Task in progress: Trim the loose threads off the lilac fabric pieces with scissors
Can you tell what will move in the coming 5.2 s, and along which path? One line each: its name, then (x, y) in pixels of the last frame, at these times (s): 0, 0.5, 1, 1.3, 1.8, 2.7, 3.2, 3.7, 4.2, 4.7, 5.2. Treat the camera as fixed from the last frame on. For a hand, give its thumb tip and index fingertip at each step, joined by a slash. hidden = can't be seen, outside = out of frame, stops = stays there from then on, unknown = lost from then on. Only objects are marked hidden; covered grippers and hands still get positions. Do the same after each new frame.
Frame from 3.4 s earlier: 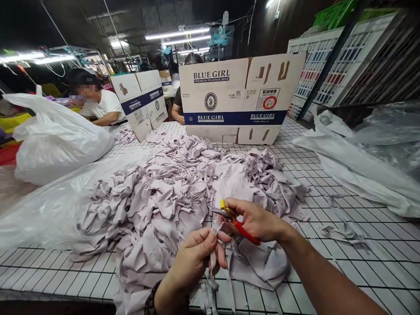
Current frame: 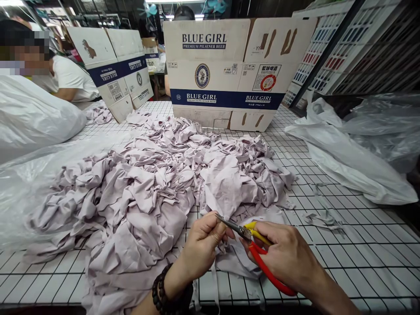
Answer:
red and yellow scissors: (252, 242) (230, 182) (291, 172) (298, 233) (233, 188) (255, 201) (282, 242) (292, 257) (253, 224) (265, 231) (262, 242)
lilac fabric piece with straps: (224, 191) (221, 201) (229, 196) (228, 213) (218, 217) (224, 218) (227, 223) (225, 218) (223, 216) (227, 213) (227, 216)
left hand: (226, 220)/(233, 239) (229, 236)/(235, 255) (212, 232)/(221, 246) (203, 233)/(208, 247) (193, 241)/(198, 251) (249, 233)/(264, 240) (251, 223)/(256, 225) (233, 223)/(240, 227) (228, 223)/(235, 237) (234, 219)/(241, 234) (238, 229)/(241, 249)
right hand: (245, 239)/(263, 252) (215, 191)/(228, 186) (255, 177)/(265, 184) (270, 229)/(278, 231) (233, 191)/(234, 190) (239, 194)/(243, 204) (256, 232)/(262, 244) (267, 247)/(279, 254) (234, 224)/(240, 219) (244, 236)/(253, 232) (260, 253)/(262, 245)

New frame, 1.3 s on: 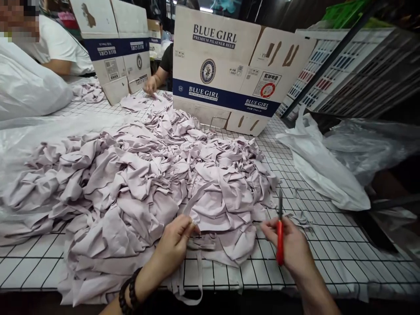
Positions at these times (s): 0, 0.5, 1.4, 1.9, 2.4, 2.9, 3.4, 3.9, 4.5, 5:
red and yellow scissors: (280, 227) (225, 185) (246, 197) (267, 234) (272, 248) (242, 217) (252, 224) (248, 234) (249, 238) (249, 238)
lilac fabric piece with straps: (220, 207) (209, 210) (216, 211) (220, 215) (219, 210) (216, 208) (220, 206) (220, 208) (217, 211) (216, 209)
left hand: (195, 223)/(198, 237) (184, 231)/(187, 241) (238, 225)/(250, 233) (243, 215)/(245, 218) (227, 214)/(231, 219) (222, 214)/(226, 227) (228, 210)/(231, 225) (229, 220)/(230, 239) (229, 224)/(232, 240) (230, 224)/(236, 238)
right hand: (256, 223)/(262, 225) (225, 187)/(226, 186) (232, 190)/(234, 200) (246, 224)/(249, 235) (251, 239)/(261, 246) (225, 216)/(231, 212) (233, 228)/(241, 225) (246, 244)/(248, 236) (240, 245)/(253, 245) (241, 242)/(258, 249)

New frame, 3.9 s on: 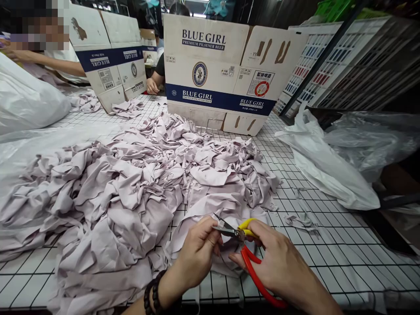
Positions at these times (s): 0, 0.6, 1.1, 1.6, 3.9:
red and yellow scissors: (245, 242) (245, 246) (246, 245) (249, 246) (347, 137)
lilac fabric piece with straps: (213, 214) (210, 217) (208, 216) (207, 216) (261, 244)
left hand: (223, 227)/(224, 248) (222, 232)/(226, 249) (223, 232)/(231, 246) (221, 231)/(227, 245) (222, 226)/(223, 263)
right hand: (243, 252)/(245, 244) (237, 253)/(250, 253) (238, 250)/(256, 257) (238, 248)/(257, 255) (295, 132)/(304, 145)

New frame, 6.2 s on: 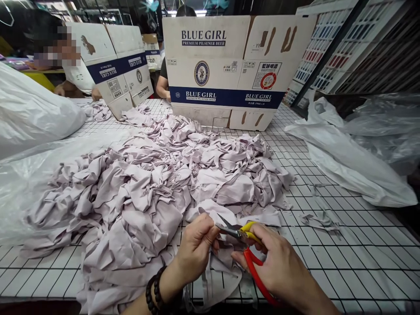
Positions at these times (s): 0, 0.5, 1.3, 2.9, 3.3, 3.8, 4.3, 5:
red and yellow scissors: (247, 242) (246, 246) (245, 246) (263, 238) (258, 213) (238, 267) (241, 287) (235, 246)
lilac fabric piece with straps: (218, 219) (218, 221) (218, 221) (225, 232) (222, 239) (210, 235) (213, 236) (207, 229)
left hand: (218, 226)/(222, 246) (220, 233)/(224, 246) (219, 231)/(228, 245) (210, 225)/(215, 240) (182, 207)/(184, 217) (196, 258)/(194, 268) (232, 268)/(231, 279) (222, 255)/(230, 266)
right hand: (238, 250)/(246, 245) (238, 250)/(246, 248) (238, 247)/(251, 251) (247, 240)/(255, 234) (240, 211)/(251, 215) (226, 272)/(234, 264) (221, 290)/(233, 285) (216, 246)/(227, 247)

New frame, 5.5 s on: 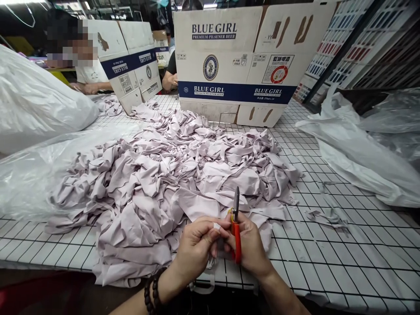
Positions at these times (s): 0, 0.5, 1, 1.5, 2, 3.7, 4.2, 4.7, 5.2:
red and yellow scissors: (236, 225) (247, 245) (245, 247) (245, 247) (246, 248) (273, 222) (269, 208) (273, 207) (251, 190)
lilac fabric piece with straps: (210, 210) (211, 210) (210, 209) (209, 209) (209, 210) (153, 110) hidden hidden hidden
lilac fabric piece with straps: hidden hidden hidden hidden hidden hidden (246, 161) (229, 163) (236, 185)
left hand: (222, 226)/(228, 242) (223, 226)/(221, 249) (222, 228)/(221, 250) (223, 226)/(222, 246) (224, 227)/(228, 246) (106, 55)/(137, 91) (248, 160)/(240, 160) (217, 167)/(207, 176) (209, 234)/(206, 247)
right hand: (214, 229)/(227, 228) (239, 251)/(249, 247) (236, 247)/(251, 249) (236, 244)/(250, 251) (238, 244)/(257, 256) (253, 220)/(263, 226) (250, 205)/(260, 213) (257, 201)/(259, 211) (228, 189)/(237, 195)

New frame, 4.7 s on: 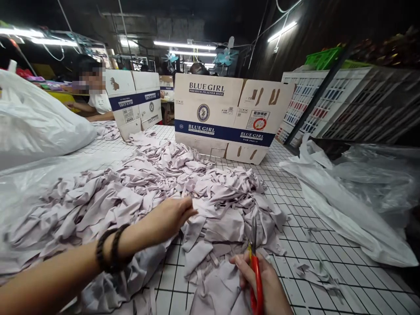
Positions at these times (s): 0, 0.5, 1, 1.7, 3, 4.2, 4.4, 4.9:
red and yellow scissors: (254, 262) (231, 241) (231, 246) (218, 244) (286, 230) (247, 305) (244, 304) (243, 305)
lilac fabric piece with straps: (210, 208) (215, 234) (220, 231) (221, 230) (227, 239) (217, 260) (216, 261) (215, 263)
left hand: (197, 211)/(187, 221) (179, 301)/outside (204, 272)/(206, 245) (212, 277)/(214, 268) (223, 276)/(237, 276) (216, 271)/(218, 292) (215, 272)/(216, 295) (215, 276)/(213, 300)
right hand: (237, 254)/(240, 265) (207, 238)/(217, 244) (212, 243)/(224, 249) (206, 245)/(221, 249) (247, 228)/(259, 228) outside/(248, 311) (236, 311)/(246, 307) (232, 307)/(246, 307)

